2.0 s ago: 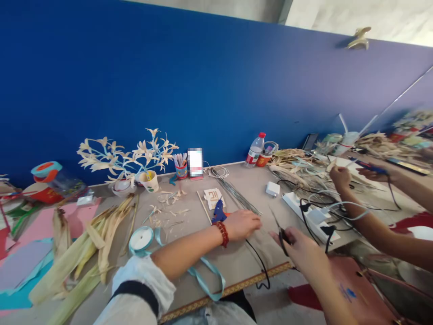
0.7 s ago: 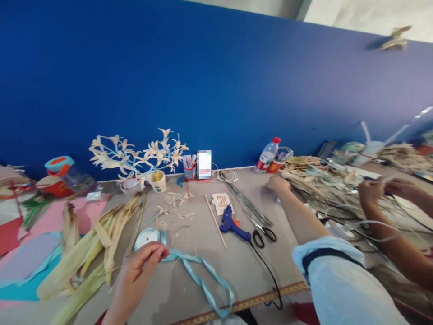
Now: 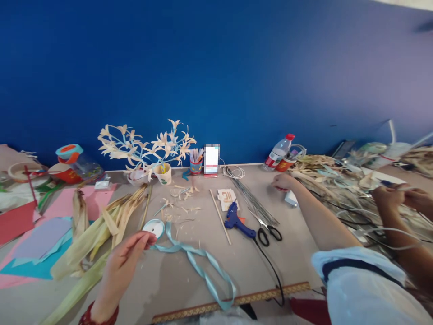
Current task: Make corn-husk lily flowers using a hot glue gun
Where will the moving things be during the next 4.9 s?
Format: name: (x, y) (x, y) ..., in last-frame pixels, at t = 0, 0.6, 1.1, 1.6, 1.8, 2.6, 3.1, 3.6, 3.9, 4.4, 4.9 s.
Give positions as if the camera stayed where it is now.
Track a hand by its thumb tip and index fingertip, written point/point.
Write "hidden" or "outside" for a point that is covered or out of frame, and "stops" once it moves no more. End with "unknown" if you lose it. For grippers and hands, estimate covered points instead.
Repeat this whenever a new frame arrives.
thin corn-husk flower core: hidden hidden hidden (191, 214) (189, 217) (193, 222) (193, 222) (194, 224) (194, 225) (193, 225) (195, 221)
left hand: (147, 239)/(152, 236) (149, 234)/(154, 232) (194, 219)/(196, 221) (191, 214)/(190, 216) (188, 214)/(187, 216) (189, 217)/(189, 212) (189, 217)/(188, 215) (190, 218)/(191, 216) (190, 219)/(190, 218) (192, 221)/(191, 219) (194, 222)/(193, 223)

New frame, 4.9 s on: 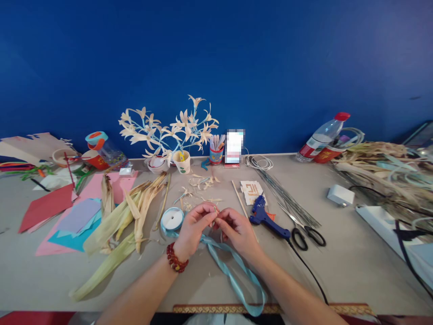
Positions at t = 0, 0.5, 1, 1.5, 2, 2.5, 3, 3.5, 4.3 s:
left hand: (216, 213)/(215, 215) (222, 219)/(220, 220) (225, 225)/(223, 224) (224, 223)/(225, 221) (223, 221)/(223, 221) (223, 221)/(224, 223) (216, 212)/(214, 214) (213, 209)/(212, 212) (211, 214)/(210, 216)
right hand: (217, 219)/(217, 224) (224, 215)/(223, 214) (225, 219)/(226, 221) (224, 216)/(227, 219) (224, 216)/(228, 220) (225, 215)/(228, 221) (270, 207)/(267, 202) (272, 227)/(264, 208) unknown

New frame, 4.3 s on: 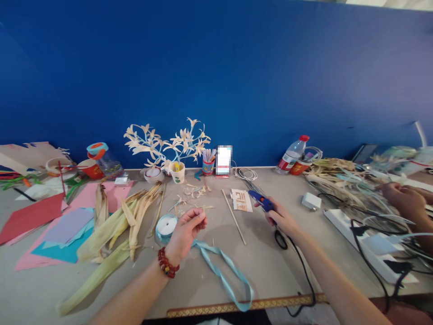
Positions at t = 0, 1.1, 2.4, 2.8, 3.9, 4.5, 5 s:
blue hot glue gun: hidden (228, 217) (228, 218) (228, 219) (243, 204) (248, 217) (249, 216)
thin corn-husk flower core: (204, 210) (200, 209) (200, 210) (199, 210) (195, 207) (180, 200) (195, 208)
left hand: (204, 215)/(203, 217) (201, 213)/(198, 216) (201, 215)/(199, 217) (200, 214)/(198, 216) (196, 211)/(194, 214) (181, 203)/(180, 205) (196, 212)/(194, 214)

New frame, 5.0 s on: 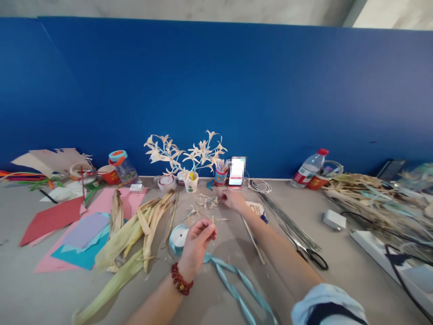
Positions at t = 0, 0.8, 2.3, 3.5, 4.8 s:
thin corn-husk flower core: (212, 221) (220, 225) (224, 233) stops
small corn-husk petal: (219, 196) (227, 222) (228, 227) stops
left hand: (214, 225)/(212, 228) (220, 229)/(218, 232) (225, 238)/(223, 241) stops
right hand: (219, 197)/(219, 193) (230, 220)/(234, 222) (231, 227)/(233, 228) (228, 229)/(228, 224) (230, 228)/(229, 220)

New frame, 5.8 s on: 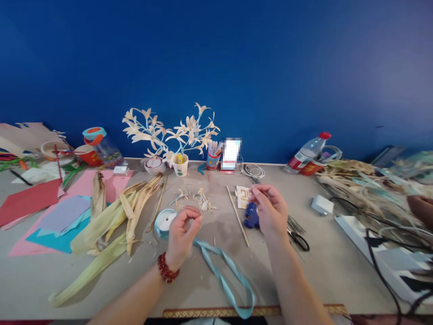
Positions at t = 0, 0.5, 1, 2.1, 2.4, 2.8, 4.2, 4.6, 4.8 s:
blue hot glue gun: (252, 216) (257, 219) (258, 217) (220, 230) (220, 232) stops
right hand: (255, 190)/(253, 190) (265, 230)/(259, 217) (265, 225)/(259, 213) (224, 239)/(219, 228) (223, 240)/(219, 232) (223, 239)/(221, 234) (223, 238)/(222, 235) stops

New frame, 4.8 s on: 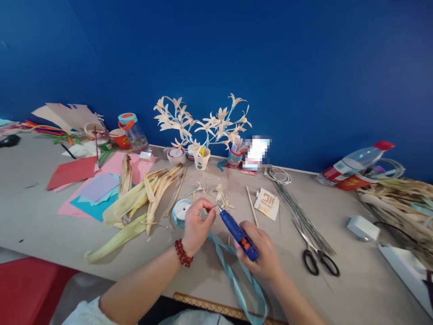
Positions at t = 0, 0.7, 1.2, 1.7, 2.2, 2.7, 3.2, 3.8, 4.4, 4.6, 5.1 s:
blue hot glue gun: (238, 235) (239, 231) (282, 218) (279, 226) (281, 229) stops
thin corn-husk flower core: (215, 207) (216, 206) (212, 205) (214, 205) (216, 207) (218, 208) (221, 212) stops
small corn-husk petal: (218, 202) (219, 202) (214, 203) (217, 202) (218, 203) (220, 204) (224, 209) stops
small corn-husk petal: hidden hidden hidden hidden (227, 201) (230, 205) (230, 210) stops
left hand: (214, 208)/(214, 210) (214, 207)/(214, 210) (212, 205)/(210, 207) (213, 206)/(211, 207) (214, 207)/(213, 210) (216, 209)/(215, 212) (218, 212)/(217, 216) (219, 215)/(219, 220) stops
right hand: (239, 241)/(239, 238) (240, 239)/(240, 235) (281, 225)/(284, 219) (284, 233)/(280, 219) (229, 202)/(229, 202) (234, 201)/(236, 204) (233, 211)/(235, 212) (229, 210)/(232, 213) stops

